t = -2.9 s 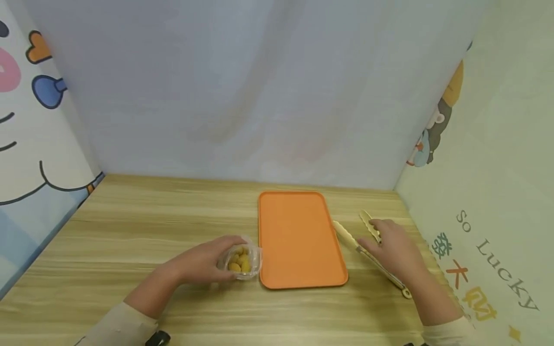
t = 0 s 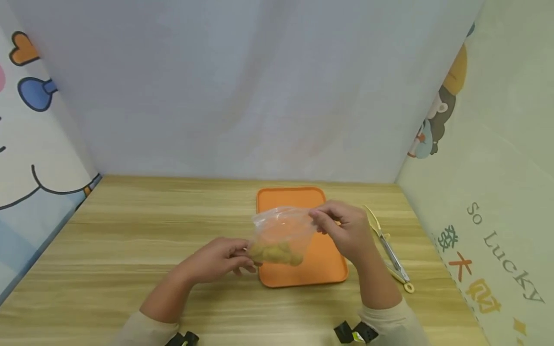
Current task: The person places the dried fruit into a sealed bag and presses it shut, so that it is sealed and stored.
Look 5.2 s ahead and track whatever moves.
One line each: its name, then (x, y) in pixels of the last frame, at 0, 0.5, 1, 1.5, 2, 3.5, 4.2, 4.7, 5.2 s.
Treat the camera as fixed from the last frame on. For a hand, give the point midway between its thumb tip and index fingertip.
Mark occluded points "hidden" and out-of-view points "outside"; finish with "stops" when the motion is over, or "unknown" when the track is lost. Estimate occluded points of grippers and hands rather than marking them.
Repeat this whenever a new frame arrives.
clear zip bag of dried fruit: (282, 236) (287, 240) (289, 240) (296, 242) (288, 246) (253, 229) (258, 238) (261, 243) (263, 247)
left hand: (255, 254) (256, 257) (258, 259) (257, 233) (266, 221) (228, 201) (227, 204) (235, 207) (243, 214)
right hand: (307, 215) (314, 214) (318, 214) (316, 218) (308, 220) (270, 267) (281, 271) (284, 279) (281, 270)

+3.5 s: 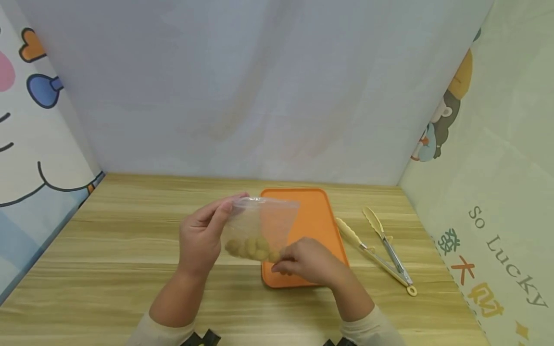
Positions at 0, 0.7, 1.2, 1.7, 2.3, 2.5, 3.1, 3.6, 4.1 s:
clear zip bag of dried fruit: (258, 229) (263, 238) (267, 243) (269, 247) (273, 265) (281, 287) (280, 295) stops
left hand: (234, 201) (234, 204) (241, 207) (249, 214) (256, 233) (256, 258) (262, 260) (269, 275) (271, 270)
right hand: (274, 267) (285, 271) (287, 279) (286, 270) (309, 254) (310, 270) (299, 263) (291, 266) (283, 271)

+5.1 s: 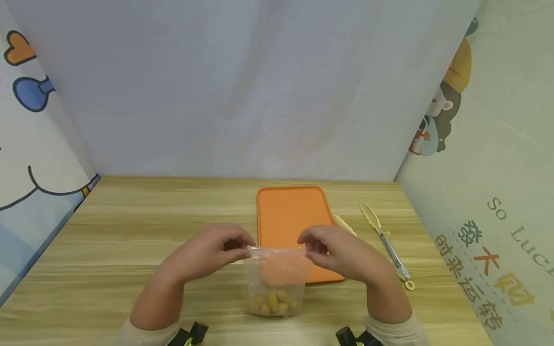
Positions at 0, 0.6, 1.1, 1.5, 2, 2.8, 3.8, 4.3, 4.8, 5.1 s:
left hand: (251, 246) (245, 253) (243, 252) (247, 256) (253, 257) (253, 257) (257, 258) stops
right hand: (297, 246) (305, 249) (306, 248) (310, 252) (306, 253) (307, 254) (302, 255) stops

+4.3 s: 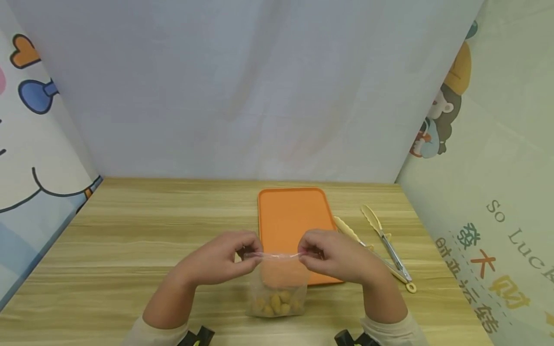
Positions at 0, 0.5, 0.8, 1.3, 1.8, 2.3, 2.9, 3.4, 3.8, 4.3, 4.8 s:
clear zip bag of dried fruit: (279, 284) (278, 285) (278, 285) (281, 290) (285, 293) stops
left hand: (258, 255) (259, 255) (258, 255) (263, 259) (267, 262) (269, 263) (273, 264) stops

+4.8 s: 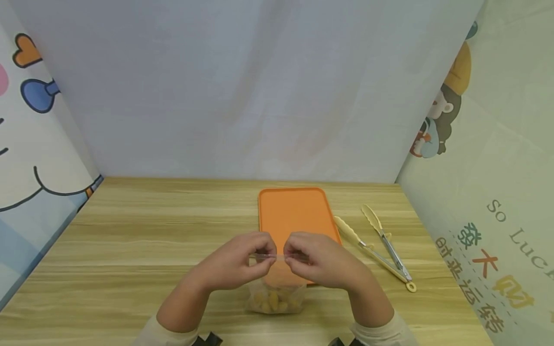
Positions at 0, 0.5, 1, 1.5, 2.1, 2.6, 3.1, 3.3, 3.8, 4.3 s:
clear zip bag of dried fruit: (277, 284) (277, 283) (276, 283) (274, 284) (275, 282) (274, 277) (274, 274) (274, 274) (274, 272) (267, 270)
left hand: (270, 256) (270, 254) (272, 255) (271, 255) (265, 254) (256, 249) (251, 245) (248, 244) (244, 243) (241, 241)
right hand: (285, 256) (282, 255) (281, 254) (280, 255) (283, 254) (294, 250) (301, 247) (303, 246) (304, 244) (297, 242)

